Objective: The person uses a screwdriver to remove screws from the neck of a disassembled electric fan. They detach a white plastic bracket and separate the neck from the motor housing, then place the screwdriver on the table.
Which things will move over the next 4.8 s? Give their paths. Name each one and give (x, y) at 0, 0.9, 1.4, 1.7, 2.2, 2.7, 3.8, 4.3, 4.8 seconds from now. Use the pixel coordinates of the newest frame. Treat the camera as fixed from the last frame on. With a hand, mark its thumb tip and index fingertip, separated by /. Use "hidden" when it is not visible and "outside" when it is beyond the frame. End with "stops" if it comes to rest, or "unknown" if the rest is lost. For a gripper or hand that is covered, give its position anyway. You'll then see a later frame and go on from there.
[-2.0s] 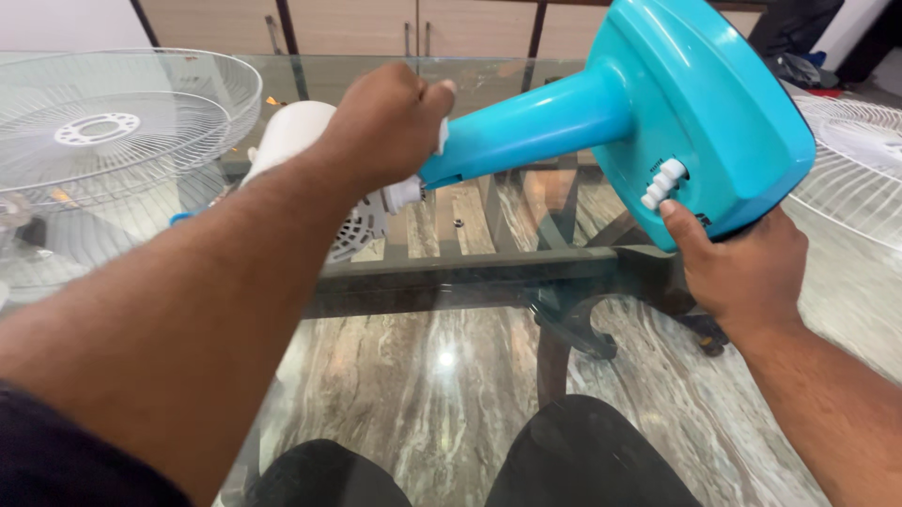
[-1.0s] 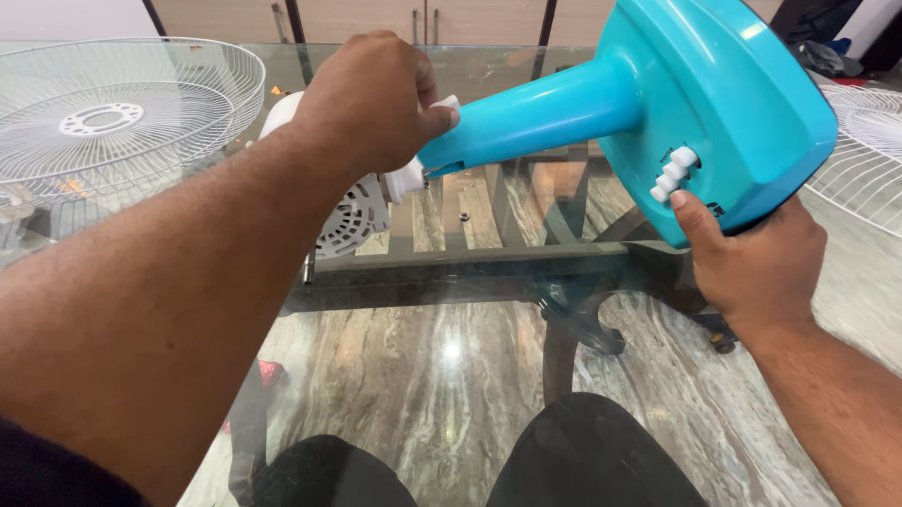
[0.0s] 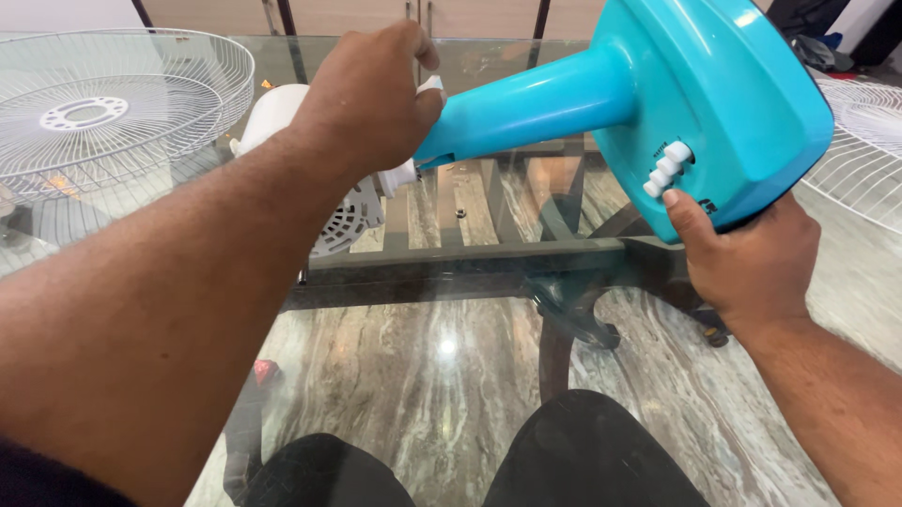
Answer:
turquoise fan stand with base: (648, 92) (647, 92) (647, 96) (643, 101) (630, 106) (618, 111) (587, 114) (588, 113) (598, 107)
white fan motor housing: (303, 162) (303, 162) (302, 171) (304, 169) (299, 179) (293, 182) (287, 196) stops
white wing knob bolt: (431, 89) (471, 214) (492, 281) stops
left hand: (438, 97)/(426, 64) (485, 261)/(476, 220) (389, 145)/(431, 156) (401, 147)/(435, 148) (396, 146)/(433, 149) (395, 146)/(438, 146) (395, 154)/(435, 144) (395, 155)/(435, 146) (402, 157)/(437, 148)
right hand: (666, 199)/(714, 188) (667, 198)/(717, 186) (670, 205)/(720, 191) (680, 203)/(729, 186) (542, 292)/(532, 267) (513, 275)/(502, 245) (409, 129)/(415, 125) (407, 132)/(416, 126) (421, 161)/(429, 142)

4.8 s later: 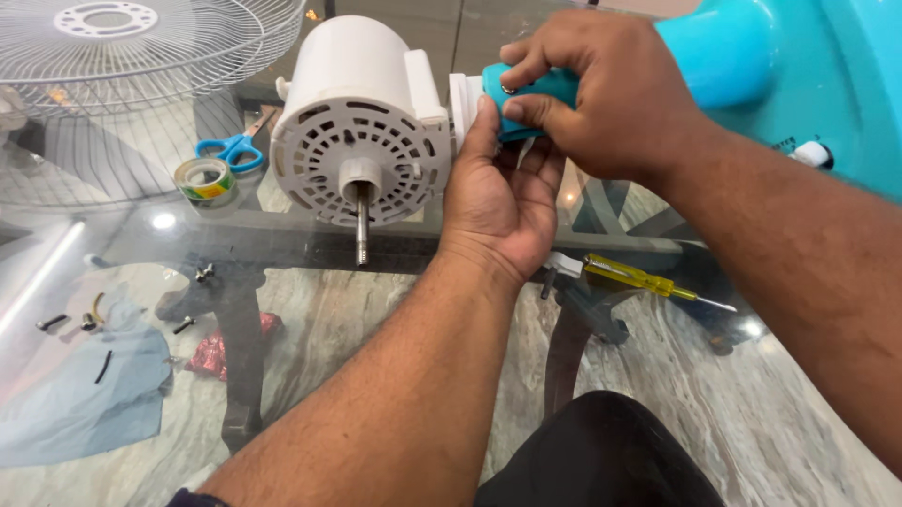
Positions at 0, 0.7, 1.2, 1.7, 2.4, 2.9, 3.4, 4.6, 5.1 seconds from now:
turquoise fan stand with base: (754, 68) (760, 66) (750, 73) (753, 70) (740, 43) (819, 51) (798, 41) (773, 72) (749, 78)
white wing knob bolt: (562, 266) (549, 258) (611, 204) (561, 247) stops
yellow screwdriver: (654, 283) (654, 283) (654, 283) (634, 278) (607, 32) (570, 34) (564, 35) (568, 78) (681, 183)
left hand: (477, 102)/(515, 98) (476, 83)/(508, 91) (486, 89)/(512, 92) (467, 88)/(510, 95) (491, 103)/(499, 99) (496, 104)/(504, 99) (498, 105)/(506, 99) (493, 97)/(504, 98) (503, 95)/(513, 95)
right hand: (508, 110)/(523, 86) (553, 268)/(562, 226) (595, 216)/(601, 196) (623, 298)/(628, 260) (634, 27)/outside (589, 50)/(647, 16) (597, 31)/(633, 4) (609, 59)/(640, 39) (666, 172)/(714, 153)

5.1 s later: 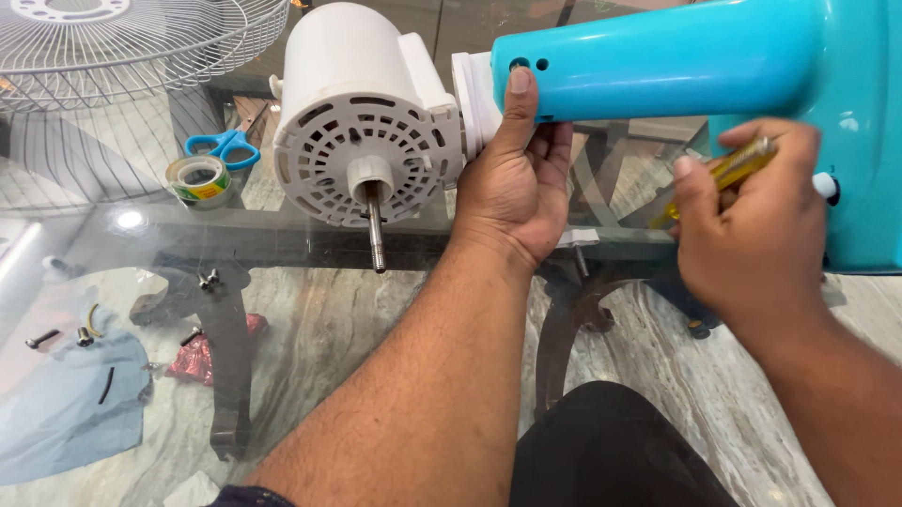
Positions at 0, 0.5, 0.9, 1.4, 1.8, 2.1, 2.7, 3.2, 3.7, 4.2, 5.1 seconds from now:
turquoise fan stand with base: (775, 70) (753, 63) (759, 74) (762, 73) (765, 68) (783, 59) (835, 69) (860, 60) (835, 49) (889, 76) (874, 70)
white fan motor housing: (364, 115) (369, 114) (385, 111) (366, 97) (359, 98) (351, 87) (351, 86) (365, 78) (413, 155) (423, 180) (427, 171)
yellow screwdriver: (712, 180) (640, 263) (641, 257) (641, 257) (641, 257) (641, 257) (688, 221) (740, 208) (678, 172) (742, 21) outside
left hand: (521, 85)/(524, 84) (536, 87)/(525, 84) (554, 87)/(551, 88) (489, 83)/(501, 70) (474, 75)/(487, 45) (467, 64)/(509, 49) (514, 95)/(515, 136) (441, 134)/(442, 3) (497, 186)/(421, 115) (545, 179)/(490, 116) (554, 174)/(533, 134)
right hand: (688, 168)/(737, 148) (599, 223)/(630, 198) (701, 97)/(647, 133) (709, 37)/(661, 48) (716, 37)/(656, 40) (700, 46)/(623, 103) (694, 220)/(664, 236) (690, 186)/(691, 217) (700, 86)/(654, 124) outside outside

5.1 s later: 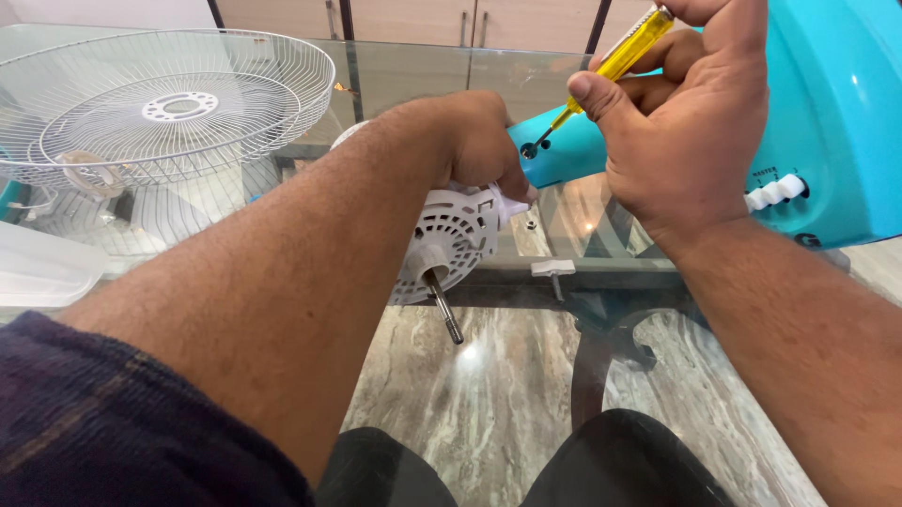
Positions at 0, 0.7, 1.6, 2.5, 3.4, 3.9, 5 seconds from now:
turquoise fan stand with base: (782, 106) (750, 103) (749, 85) (727, 93) (741, 102) (756, 87) (751, 94)
white fan motor housing: (430, 211) (431, 219) (428, 215) (421, 212) (416, 208) stops
yellow screwdriver: (603, 77) (633, 127) (615, 112) (611, 221) (620, 236) (703, 178) (654, 115)
left hand: (526, 206)/(512, 178) (525, 202)/(506, 160) (527, 208)/(516, 168) (545, 202)/(520, 142) (587, 183)/(527, 129) (584, 191)/(520, 137) (579, 202)/(522, 143)
right hand: (585, 81)/(670, 16) (588, 131)/(590, 108) (608, 120)/(615, 123) (601, 104)/(601, 141) (618, 112)/(602, 148) (724, 139)/(747, 116) (636, 112)/(721, 101)

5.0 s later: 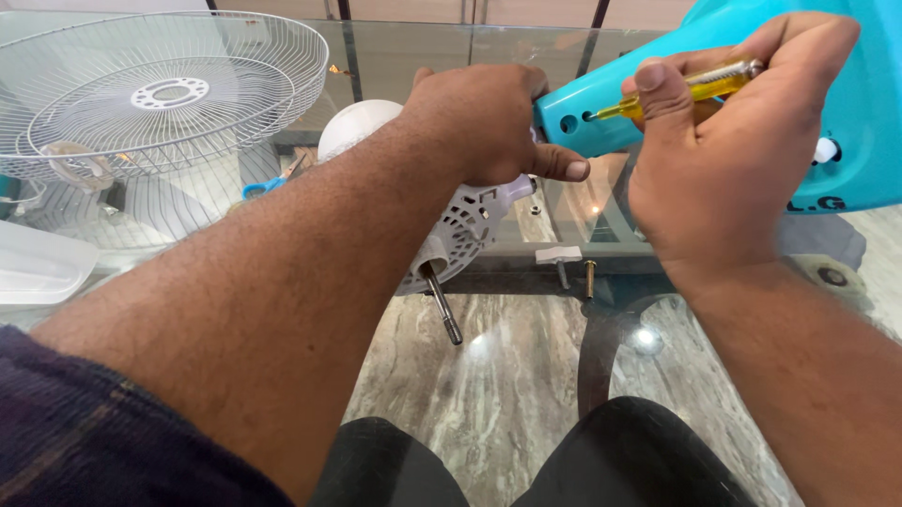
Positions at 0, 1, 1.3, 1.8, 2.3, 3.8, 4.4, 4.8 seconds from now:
turquoise fan stand with base: (768, 70) (769, 74) (747, 84) (748, 89) (746, 85) (737, 90) (756, 81) (757, 78)
yellow screwdriver: (669, 94) (680, 217) (634, 211) (632, 216) (633, 222) (653, 197) (649, 221) (646, 214)
left hand: (588, 188)/(528, 127) (565, 179)/(536, 113) (560, 180)/(528, 119) (548, 177)/(513, 148) (538, 187)/(506, 147) (553, 171)/(541, 125) (531, 153)/(543, 124) (539, 147)/(534, 106)
right hand: (648, 92)/(741, 78) (726, 101)/(704, 126) (637, 88)/(625, 109) (635, 87)/(619, 117) (616, 102)/(610, 116) (666, 77)/(642, 120) (646, 110)/(642, 140) (652, 94)/(638, 133)

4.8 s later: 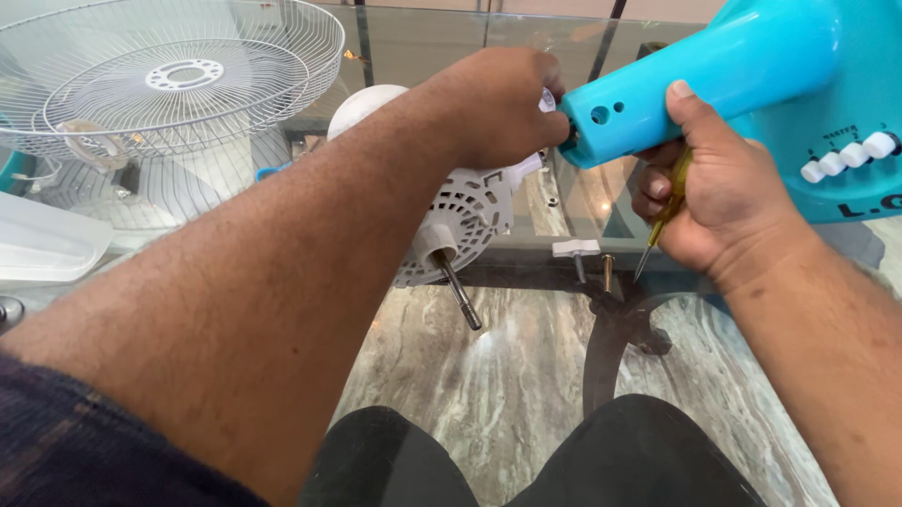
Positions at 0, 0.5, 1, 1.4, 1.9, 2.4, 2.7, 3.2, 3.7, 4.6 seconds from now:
turquoise fan stand with base: (796, 68) (783, 76) (778, 75) (773, 76) (774, 79) (770, 77) (759, 71) (774, 72) (704, 56) (747, 72)
white fan motor housing: (426, 183) (431, 185) (427, 182) (435, 179) (434, 181) (429, 195) (412, 192) (404, 174) (396, 171) (405, 175)
yellow screwdriver: (667, 208) (673, 193) (665, 199) (669, 191) (669, 187) (670, 190) (662, 191) (655, 197) (653, 180) (615, 134)
left hand: (559, 136)/(554, 93) (554, 137)/(550, 83) (555, 140)/(524, 98) (555, 146)/(546, 111) (576, 153)/(549, 117) (563, 117)/(538, 120) (556, 133)/(557, 106) (549, 131)/(553, 121) (550, 131)/(538, 108) (578, 151)/(561, 126)
right hand: (681, 82)/(663, 123) (685, 70)/(665, 107) (676, 82)/(675, 116) (681, 74)/(674, 111) (689, 61)/(666, 103) (692, 61)/(673, 103) (681, 61)/(663, 107) (674, 64)/(652, 102) (642, 47)/(639, 92) (647, 50)/(581, 73)

